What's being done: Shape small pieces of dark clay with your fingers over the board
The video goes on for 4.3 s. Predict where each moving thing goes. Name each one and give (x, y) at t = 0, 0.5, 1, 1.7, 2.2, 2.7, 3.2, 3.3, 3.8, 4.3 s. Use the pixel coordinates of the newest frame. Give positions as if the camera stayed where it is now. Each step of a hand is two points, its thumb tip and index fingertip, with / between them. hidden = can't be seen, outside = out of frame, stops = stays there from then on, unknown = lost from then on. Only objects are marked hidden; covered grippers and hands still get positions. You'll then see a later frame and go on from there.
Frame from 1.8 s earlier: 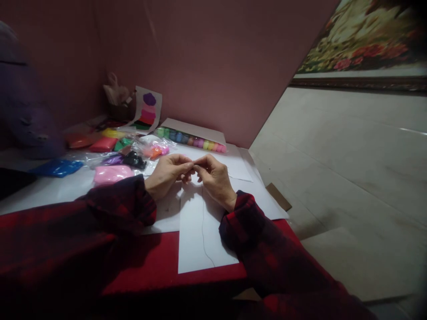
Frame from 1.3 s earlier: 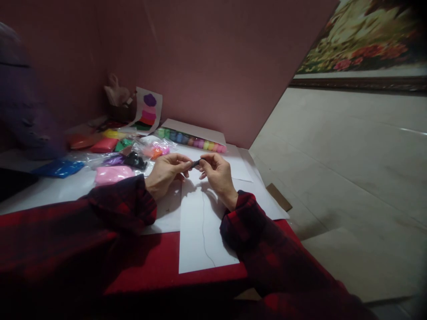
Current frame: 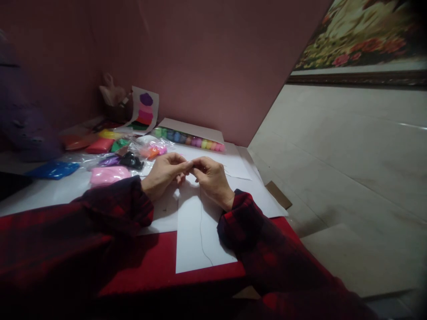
left hand: (200, 163)/(187, 166) (196, 165)/(188, 163) (193, 162)/(185, 162) (197, 160)/(187, 164) (188, 163)/(186, 160) (188, 168)/(185, 159) (193, 165)/(188, 163) (195, 166)/(189, 164) stops
right hand: (189, 167)/(187, 168) (190, 165)/(190, 167) (196, 160)/(197, 161) (191, 164)/(190, 166) (192, 162)/(194, 166) (187, 164)/(191, 170) stops

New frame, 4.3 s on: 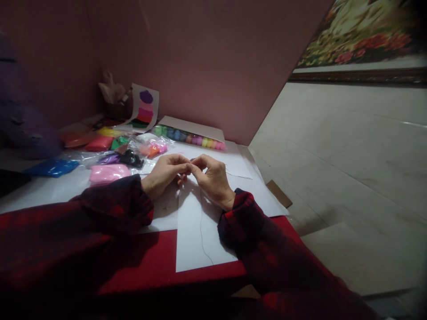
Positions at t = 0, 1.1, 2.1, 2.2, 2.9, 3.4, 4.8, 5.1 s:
left hand: (195, 167)/(191, 168) (194, 169)/(190, 169) (196, 171)/(191, 169) (196, 171)/(191, 169) (200, 171)/(189, 170) (196, 171)/(190, 171) (198, 164)/(189, 165) (198, 166)/(187, 158)

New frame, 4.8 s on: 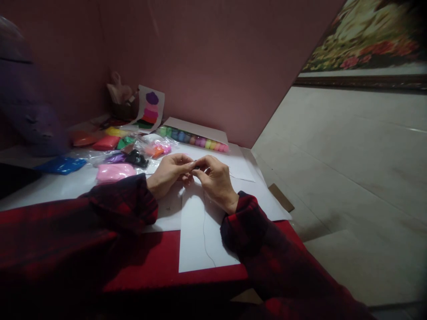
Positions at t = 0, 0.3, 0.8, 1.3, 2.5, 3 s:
left hand: (203, 165)/(194, 166) (202, 167)/(192, 159) (205, 164)/(194, 167) (194, 159)/(187, 159) (199, 165)/(194, 162) (200, 167)/(193, 162)

